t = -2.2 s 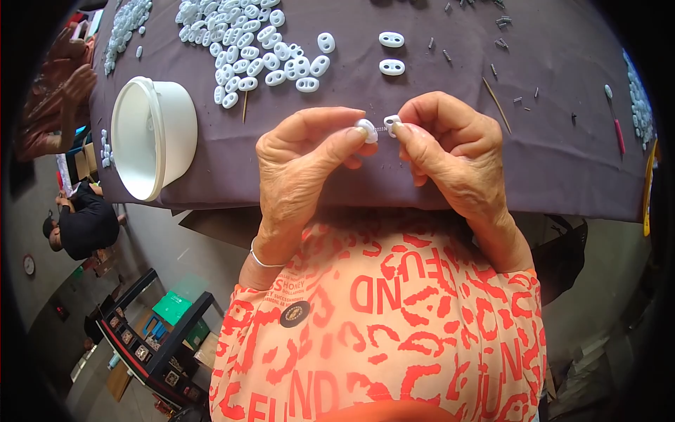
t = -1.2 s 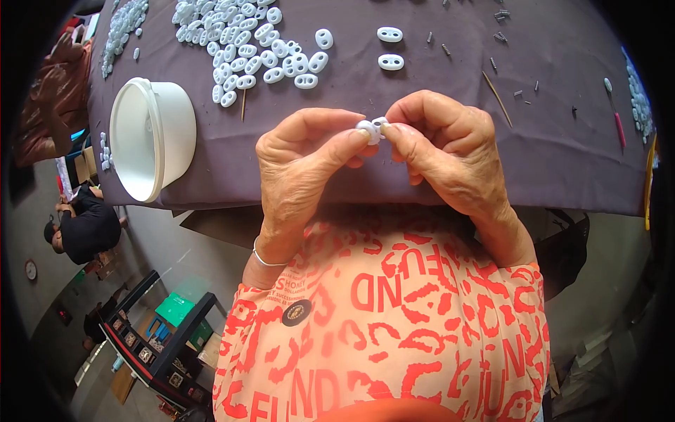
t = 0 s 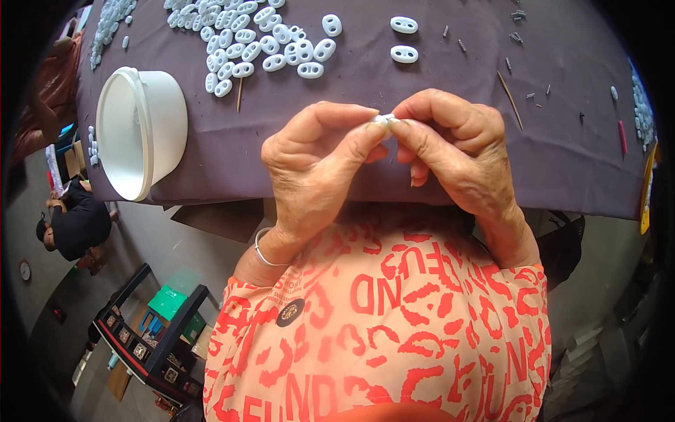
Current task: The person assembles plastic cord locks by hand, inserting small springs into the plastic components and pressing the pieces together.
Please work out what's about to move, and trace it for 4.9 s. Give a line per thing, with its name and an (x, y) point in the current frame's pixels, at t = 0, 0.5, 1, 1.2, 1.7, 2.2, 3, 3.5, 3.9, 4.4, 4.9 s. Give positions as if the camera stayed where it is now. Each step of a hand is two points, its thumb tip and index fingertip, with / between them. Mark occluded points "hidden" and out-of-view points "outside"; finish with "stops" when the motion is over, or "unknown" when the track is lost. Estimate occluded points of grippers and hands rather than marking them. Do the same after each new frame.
white oval cord lock housing: (380, 122) (378, 127) (382, 142) (374, 139) (371, 138) (354, 148) hidden hidden hidden hidden hidden
small white cord lock plunger: hidden hidden hidden hidden hidden hidden (348, 58) (348, 58) (348, 58) (351, 61) (371, 73)
white oval cord lock housing: hidden hidden hidden hidden hidden hidden hidden (326, 64) (333, 91) stops
left hand: (378, 128)/(373, 115) (360, 120)/(366, 115) (367, 141)/(378, 140) (364, 141)/(373, 139) (363, 143)/(371, 142) (323, 143)/(326, 144) (255, 56)/(245, 47) (328, 69)/(321, 49) (290, 61)/(288, 46) (340, 62)/(333, 50) (347, 69)/(343, 53)
right hand: (400, 125)/(395, 127) (387, 140)/(390, 102) (388, 150)/(394, 126) (382, 149)/(385, 128) (380, 150)/(380, 131) (379, 162)/(369, 118) (404, 119)/(401, 103) (399, 126)/(396, 112) (400, 126)/(398, 112) (399, 123)/(399, 109) (400, 117)/(399, 104)

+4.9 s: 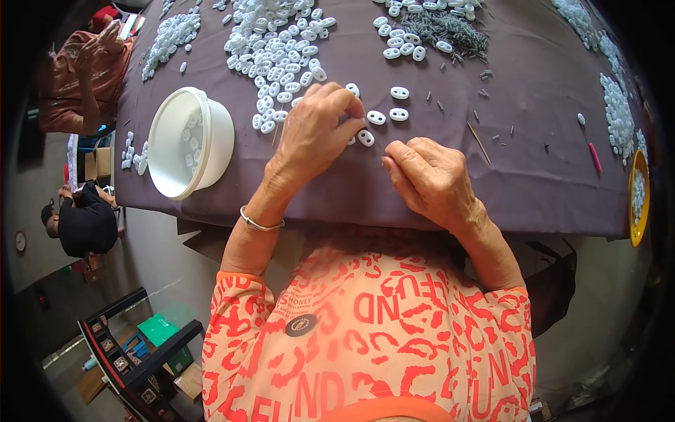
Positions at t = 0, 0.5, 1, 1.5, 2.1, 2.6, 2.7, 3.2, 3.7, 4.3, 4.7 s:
small white cord lock plunger: (376, 126) (393, 137) (407, 135) (407, 137) (397, 143) (395, 150) (394, 152) (395, 146) stops
left hand: (359, 124)/(357, 111) (386, 143)/(386, 134) (367, 129)/(361, 117) (343, 98)/(336, 93) (383, 150)/(376, 134) (383, 156)/(377, 139) (383, 157)/(376, 141) (382, 160)/(378, 141) (385, 154)/(386, 153) stops
right hand: (396, 159)/(395, 148) (405, 147)/(403, 135) (411, 143)/(410, 134) (414, 142)/(411, 136) (405, 146)/(403, 145) (403, 151)/(402, 149) (403, 152)/(401, 152) (403, 148)/(400, 147) stops

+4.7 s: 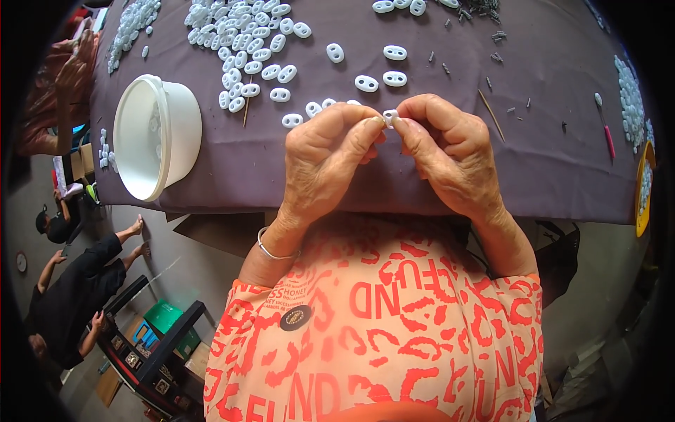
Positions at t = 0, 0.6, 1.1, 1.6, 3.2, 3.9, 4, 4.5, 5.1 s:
white oval cord lock housing: (292, 120) (292, 120) (292, 120) (292, 120) (292, 120) (292, 120) (292, 120) (305, 135) (338, 131)
small white cord lock plunger: (390, 117) (389, 124) (394, 121) (393, 123) (396, 114) (406, 112) (404, 113) stops
left hand: (376, 123)/(380, 123) (379, 130)/(379, 127) (373, 123)/(377, 124) (379, 127)/(379, 127) (383, 129)/(380, 117) (306, 117)/(296, 104) (283, 121)/(273, 109) (310, 139)/(303, 130) (328, 133)/(337, 121)

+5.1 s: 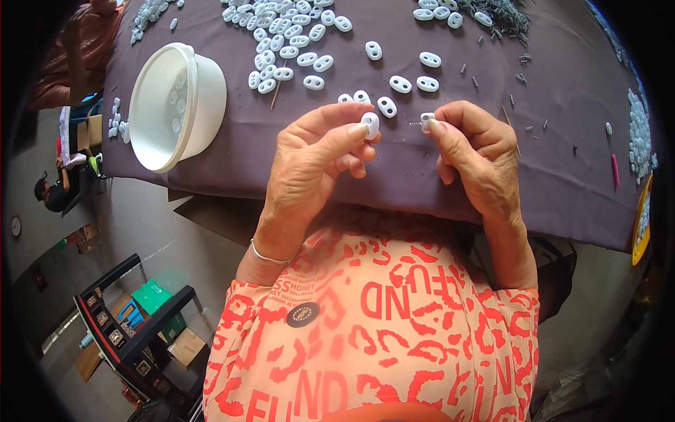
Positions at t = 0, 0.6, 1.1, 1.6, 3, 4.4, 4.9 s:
white oval cord lock housing: (370, 126) (368, 144) (386, 129) (394, 136) (404, 137) (405, 139) (400, 132)
small white cord lock plunger: (427, 120) (426, 122) (419, 127) (422, 131) (418, 134) (413, 137) (409, 129)
small metal spring: (415, 123) (414, 124) (407, 132) (411, 136) (410, 138) hidden hidden
left hand: (358, 126)/(366, 116) (349, 149)/(342, 135) (377, 135)/(375, 123) (385, 141)/(388, 127) (393, 140)/(394, 130) (398, 143)/(400, 132) (394, 132)/(397, 125)
right hand: (433, 123)/(430, 130) (433, 122)/(430, 129) (427, 131)/(423, 133) (429, 133)/(422, 137) (428, 137)/(429, 141) (421, 138)/(423, 146) (420, 138)/(420, 134)

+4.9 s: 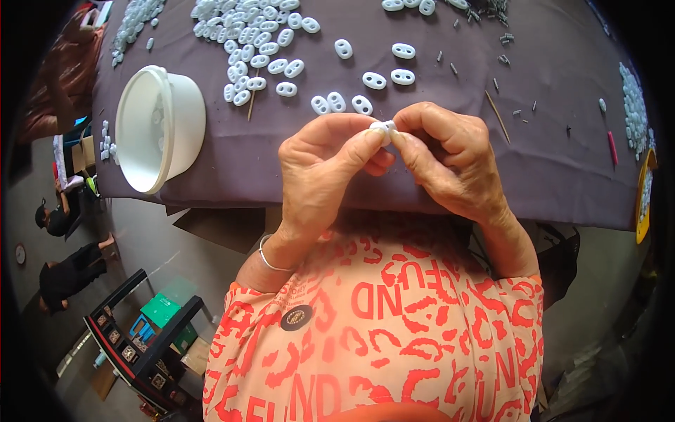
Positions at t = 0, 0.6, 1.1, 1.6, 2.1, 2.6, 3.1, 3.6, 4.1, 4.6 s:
left hand: (374, 130)/(377, 123) (369, 124)/(381, 124) (380, 135)/(389, 135) (376, 139)/(384, 134) (376, 140)/(383, 136) (370, 134)/(382, 133) (372, 132)/(383, 132) (356, 131)/(365, 128) (152, 124)/(142, 122) (316, 70)/(306, 54)
right hand: (401, 134)/(401, 129) (397, 140)/(399, 117) (398, 146)/(400, 123) (392, 148)/(393, 124) (391, 146)/(393, 129) (392, 148)/(389, 104) (391, 147)/(391, 124) (392, 150)/(383, 95) (403, 127)/(392, 96) (394, 133)/(392, 113)

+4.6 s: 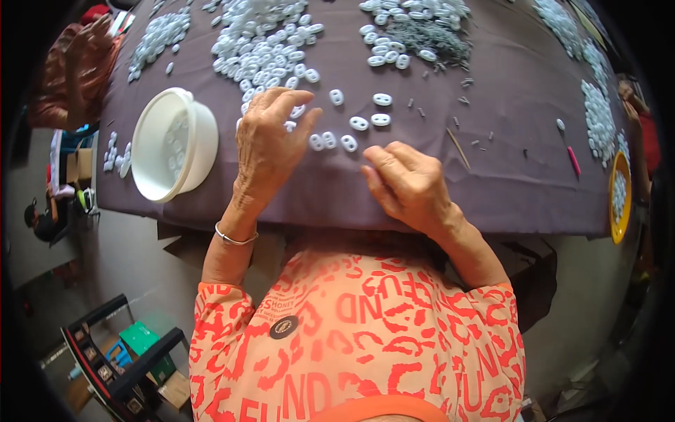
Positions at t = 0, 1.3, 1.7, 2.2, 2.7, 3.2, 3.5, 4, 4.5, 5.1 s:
small white cord lock plunger: hidden hidden hidden (394, 125) (395, 143) (447, 125) (447, 134) (423, 151) (388, 166) (389, 167)
small metal spring: hidden hidden hidden hidden hidden (410, 164) (410, 164) (396, 166) (381, 169) (381, 167)
left hand: (315, 114)/(308, 101) (318, 45)/(309, 37) (358, 85)/(349, 80) (376, 122)/(387, 122) (384, 150)/(388, 146) (337, 139)/(333, 130) (389, 152)/(385, 143) (388, 164)/(384, 152) (375, 172)/(373, 152) (378, 176)/(376, 159)
right hand: (375, 167)/(373, 151) (379, 175)/(379, 162) (384, 166)/(380, 150) (402, 139)/(404, 126) (402, 146)/(397, 141) (454, 126)/(450, 117) (451, 136)/(449, 129) (429, 152)/(425, 146) (397, 167)/(392, 164) (397, 167)/(395, 167)

